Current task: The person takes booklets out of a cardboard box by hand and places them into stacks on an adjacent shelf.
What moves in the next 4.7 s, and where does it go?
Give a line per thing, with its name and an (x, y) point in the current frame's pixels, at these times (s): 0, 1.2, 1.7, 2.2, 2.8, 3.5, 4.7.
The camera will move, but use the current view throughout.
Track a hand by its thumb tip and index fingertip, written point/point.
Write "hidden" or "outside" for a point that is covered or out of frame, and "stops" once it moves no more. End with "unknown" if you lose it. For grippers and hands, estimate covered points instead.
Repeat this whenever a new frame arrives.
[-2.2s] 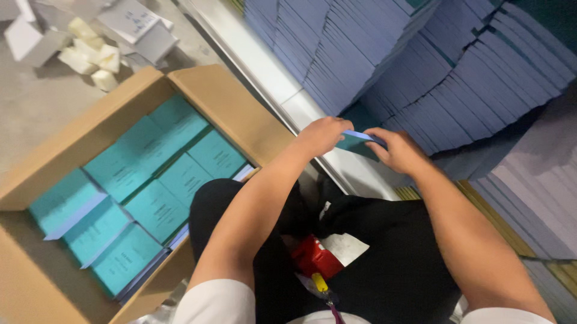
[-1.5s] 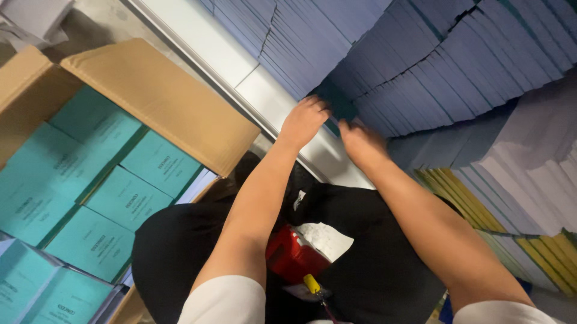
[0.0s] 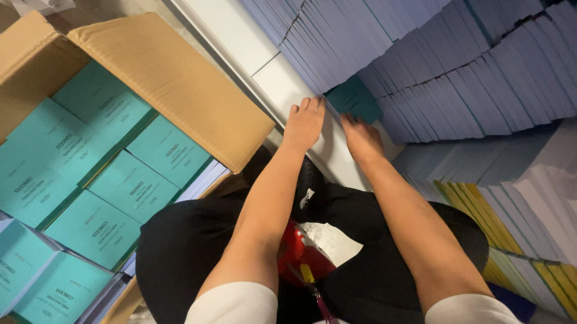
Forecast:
teal booklet bundle: (352, 101) (341, 95) stops
teal booklet bundle: outside outside outside outside outside outside (336, 146)
left hand: (311, 124)/(320, 99) (71, 190)/(58, 172) outside outside outside outside (321, 140)/(325, 126)
right hand: (353, 131)/(345, 115) (100, 174)/(81, 156) outside outside outside outside (353, 146)/(351, 128)

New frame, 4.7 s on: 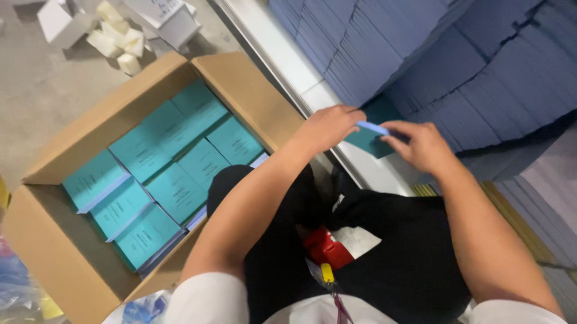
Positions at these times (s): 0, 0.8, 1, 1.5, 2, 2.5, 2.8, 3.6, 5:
teal booklet bundle: (370, 138) (386, 127) (383, 129) (390, 116) (388, 113) (387, 111) (388, 115) (369, 117) (369, 117)
left hand: (357, 132)/(360, 122) (374, 118)/(381, 112) (370, 118)/(376, 118) (360, 125)/(368, 120) (355, 128)/(360, 117) (351, 130)/(357, 109) (353, 131)/(355, 107) (345, 120)/(341, 96) (107, 256)/(93, 252)
right hand: (384, 139)/(382, 125) (396, 137)/(397, 128) (392, 144)/(393, 138) (391, 143)/(389, 142) (390, 139)/(388, 129) (382, 131)/(392, 119) (393, 125)/(415, 121) (377, 138)/(395, 129) (122, 234)/(118, 229)

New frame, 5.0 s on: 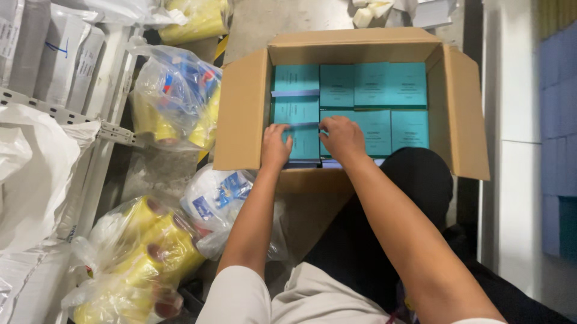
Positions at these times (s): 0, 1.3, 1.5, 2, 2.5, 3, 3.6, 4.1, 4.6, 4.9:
teal booklet bundle: (296, 111) (300, 114) (300, 115) (307, 121) (304, 125) (426, 125) outside outside outside outside
left hand: (289, 137)/(287, 127) (304, 126)/(301, 116) (302, 120)/(301, 114) (301, 114)/(299, 115) (305, 114)/(301, 115) (396, 124)/(402, 111) outside outside outside outside
right hand: (322, 133)/(323, 129) (318, 129)/(314, 115) (317, 128)/(313, 111) (315, 115)/(314, 104) (308, 141)/(311, 100) (443, 131)/(459, 123) outside outside outside outside

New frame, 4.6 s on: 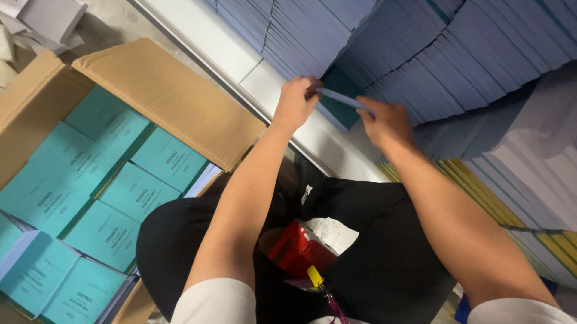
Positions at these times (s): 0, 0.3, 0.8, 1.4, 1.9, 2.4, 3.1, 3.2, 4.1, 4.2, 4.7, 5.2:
teal booklet bundle: (341, 105) (332, 115) (340, 99) (343, 95) (339, 97) (321, 93) stops
teal booklet bundle: (84, 293) (84, 293) (84, 293) (84, 293) (84, 293) (84, 293) (84, 293) (84, 293) (84, 293) (84, 293) (80, 295) (73, 299)
left hand: (321, 96)/(322, 85) (318, 104)/(320, 95) (311, 112)/(312, 97) (310, 128)/(315, 102) (308, 133)/(312, 105) (249, 131)/(261, 111) outside outside (96, 322)/(59, 310) (98, 318)/(61, 307) (99, 316)/(61, 308) (92, 317)/(52, 309)
right hand: (359, 112)/(359, 99) (349, 133)/(344, 119) (344, 129)/(339, 115) (336, 125)/(346, 103) (336, 126)/(343, 104) (292, 129)/(279, 119) (36, 297)/(17, 304) outside (96, 294)/(81, 291) (99, 291)/(82, 290) (100, 292)/(95, 271) (79, 295)/(83, 291)

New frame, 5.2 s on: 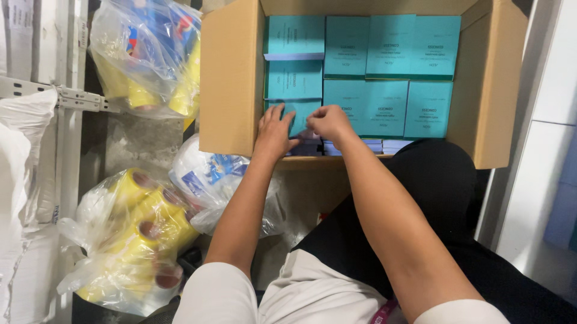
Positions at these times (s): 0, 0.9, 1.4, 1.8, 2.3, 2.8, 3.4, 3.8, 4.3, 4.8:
teal booklet bundle: (298, 119) (294, 131) (318, 108) (452, 150) outside outside outside outside outside outside
left hand: (297, 142)/(293, 112) (279, 114)/(280, 102) (316, 118)/(310, 90) (429, 136)/(432, 119) outside outside outside outside outside outside
right hand: (308, 123)/(309, 123) (299, 114)/(313, 93) (329, 110)/(331, 89) (474, 160)/(489, 141) outside outside outside outside outside outside

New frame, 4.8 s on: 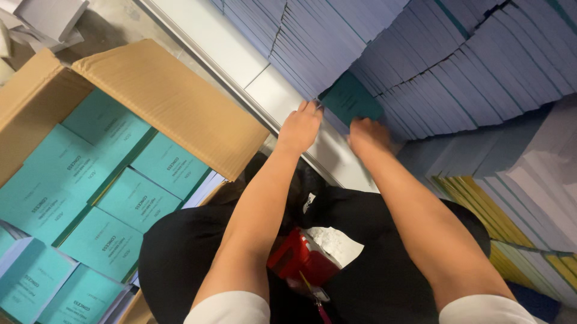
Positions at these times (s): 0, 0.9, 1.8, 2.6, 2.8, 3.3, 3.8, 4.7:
teal booklet bundle: (350, 101) (338, 87) stops
teal booklet bundle: (34, 280) (34, 280) (34, 280) (34, 280) (35, 268) (24, 284) (20, 251) (363, 114)
left hand: (310, 125)/(320, 108) (287, 128)/(301, 111) (31, 302)/(5, 290) (51, 292)/(19, 287) (44, 293)/(25, 284) outside outside (344, 111)/(344, 95)
right hand: (353, 135)/(359, 128) (342, 140)/(355, 121) (33, 272)/(33, 251) (51, 278)/(30, 274) (54, 277)/(31, 274) (37, 288)/outside (4, 274)/outside (381, 120)/(383, 102)

